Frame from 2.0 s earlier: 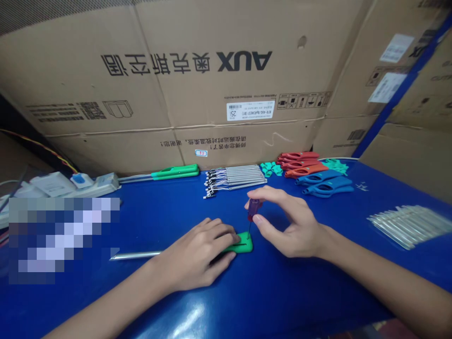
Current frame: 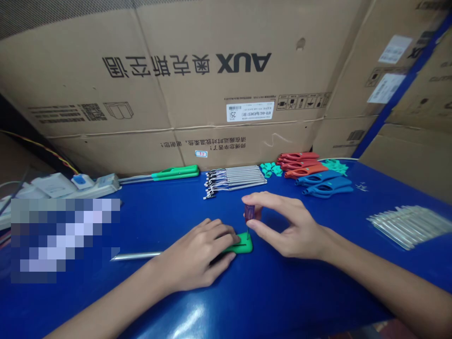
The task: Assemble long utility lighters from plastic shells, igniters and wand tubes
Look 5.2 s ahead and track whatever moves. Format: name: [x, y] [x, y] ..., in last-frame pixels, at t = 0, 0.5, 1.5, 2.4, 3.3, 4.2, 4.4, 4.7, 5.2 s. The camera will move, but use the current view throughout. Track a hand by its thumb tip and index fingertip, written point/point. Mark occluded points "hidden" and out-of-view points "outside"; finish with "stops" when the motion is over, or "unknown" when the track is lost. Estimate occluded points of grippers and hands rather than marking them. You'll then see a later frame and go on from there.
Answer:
green utility lighter with metal wand: [233, 245] [233, 245] [198, 247] [172, 161] [177, 163] [171, 163] stops
small screwdriver with translucent red handle: [249, 216] [250, 213] [258, 214] [256, 213] [257, 212] [290, 164] [323, 160] [334, 188] [324, 177]
blue plastic lighter shell half: [330, 187] [330, 187] [330, 187] [330, 187] [330, 187] [330, 187] [330, 187] [323, 188] [268, 195]
blue plastic lighter shell half: [330, 184] [330, 184] [330, 184] [330, 184] [330, 184] [330, 184] [330, 184] [323, 185] [265, 192]
left hand: [233, 254]/[242, 245] [232, 255]/[241, 246] [197, 258]/[186, 247] [169, 169]/[165, 169] [169, 173]/[167, 168] [180, 182]/[182, 175] [195, 208]/[198, 203] [216, 223]/[218, 222] [257, 236]/[250, 179]
right hand: [253, 221]/[242, 204] [251, 221]/[244, 197] [254, 216]/[248, 212] [252, 216]/[247, 213] [253, 216]/[247, 212] [283, 168]/[276, 168] [316, 164]/[310, 163] [327, 193]/[324, 196] [282, 195]/[284, 196]

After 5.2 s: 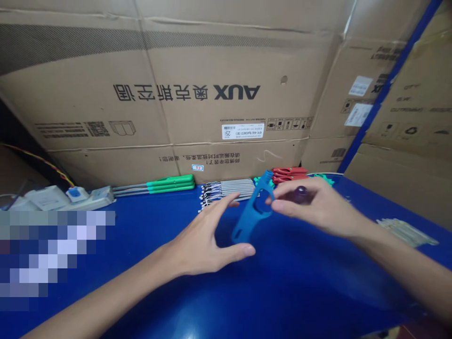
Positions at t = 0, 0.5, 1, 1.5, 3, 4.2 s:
small screwdriver with translucent red handle: [302, 194] [278, 110] [221, 158] [213, 199] [253, 218] [248, 228]
blue plastic lighter shell half: [254, 210] [230, 214] [231, 221] hidden [239, 249] [232, 248]
blue plastic lighter shell half: [251, 207] [228, 211] [228, 218] hidden [234, 228] [230, 231]
left hand: [248, 248]/[242, 194] [253, 222]/[241, 220] [253, 231]/[243, 229] unknown
right hand: [268, 209]/[271, 210] [293, 72]/[278, 136] [208, 125]/[227, 173] [199, 186]/[214, 215] [256, 225]/[255, 225] [242, 233]/[250, 233]

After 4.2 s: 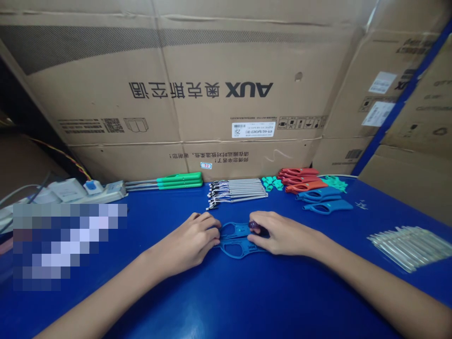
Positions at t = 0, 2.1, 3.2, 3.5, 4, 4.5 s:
small screwdriver with translucent red handle: [257, 228] [268, 214] stops
blue plastic lighter shell half: [239, 230] [248, 226] [236, 231] stops
left hand: [219, 239]/[217, 245] [219, 238]/[218, 245] [215, 244]/[216, 250] [219, 252]/[220, 249] stops

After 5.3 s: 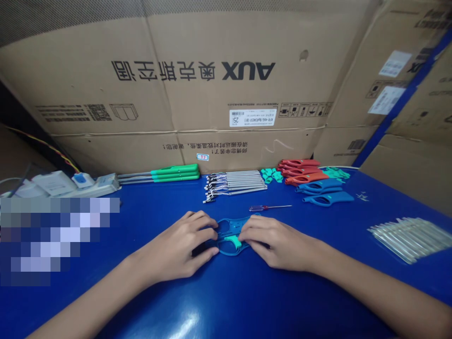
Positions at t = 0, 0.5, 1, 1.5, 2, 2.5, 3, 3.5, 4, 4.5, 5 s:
blue plastic lighter shell half: [236, 246] [237, 246] [237, 246] [237, 245] [242, 243] stops
metal wand tube with wired igniter: hidden hidden hidden hidden hidden [239, 191] [242, 195] [243, 192] [248, 186] [239, 191] [228, 211]
left hand: [216, 249]/[217, 245] [216, 249]/[217, 246] [214, 250]/[219, 246] [213, 248]/[218, 245] [212, 245]/[216, 246] [214, 246]/[219, 246] [214, 246]/[219, 247] [214, 245]/[218, 247] [217, 244]/[218, 244] [214, 229]/[221, 205] [204, 222]/[216, 208]
right hand: [248, 241]/[237, 245] [253, 240]/[236, 244] [253, 241]/[234, 246] [253, 238]/[238, 244] [259, 220]/[245, 223] [269, 194]/[260, 189] [266, 196]/[263, 197] [269, 190]/[261, 191] [275, 182]/[266, 182] [269, 187]/[261, 190] [250, 208]/[241, 208]

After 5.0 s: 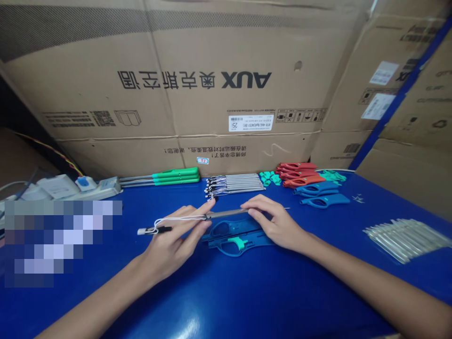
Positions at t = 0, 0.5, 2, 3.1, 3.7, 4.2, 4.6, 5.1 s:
metal wand tube with wired igniter: [227, 213] [202, 213] [209, 241] [207, 241] [204, 241] [185, 250] stops
left hand: [205, 223]/[216, 209] [203, 217]/[214, 207] [218, 241]/[220, 243] [217, 239]/[219, 243] [216, 239]/[219, 239] [231, 245]/[234, 248] [237, 247]/[239, 244] [236, 244]/[237, 247]
right hand: [249, 210]/[240, 210] [252, 208]/[243, 208] [261, 237]/[255, 240] [261, 243]/[255, 247] [258, 242]/[250, 247] [258, 241]/[248, 246] [256, 238]/[247, 243] [253, 242]/[245, 246]

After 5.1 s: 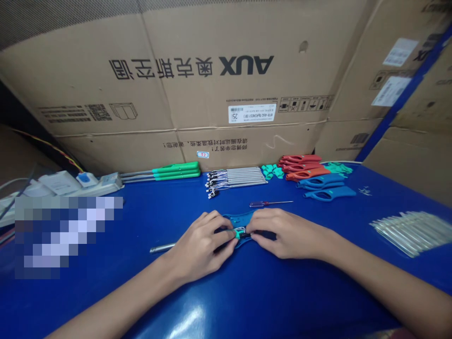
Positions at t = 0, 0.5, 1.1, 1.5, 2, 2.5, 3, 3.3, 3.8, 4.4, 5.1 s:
metal wand tube with wired igniter: [184, 244] [181, 243] [179, 243] [178, 244] [178, 243] [177, 246] stops
left hand: [236, 238]/[238, 241] [235, 241]/[238, 236] stops
right hand: [254, 236]/[246, 240] [253, 236]/[243, 238] [250, 236]/[244, 240] [250, 236]/[246, 239] [250, 239]/[247, 241] [248, 236]/[245, 240] [247, 235]/[246, 240] [248, 236]/[244, 239] [259, 244]/[251, 249] [252, 244]/[242, 243] [247, 242]/[241, 240]

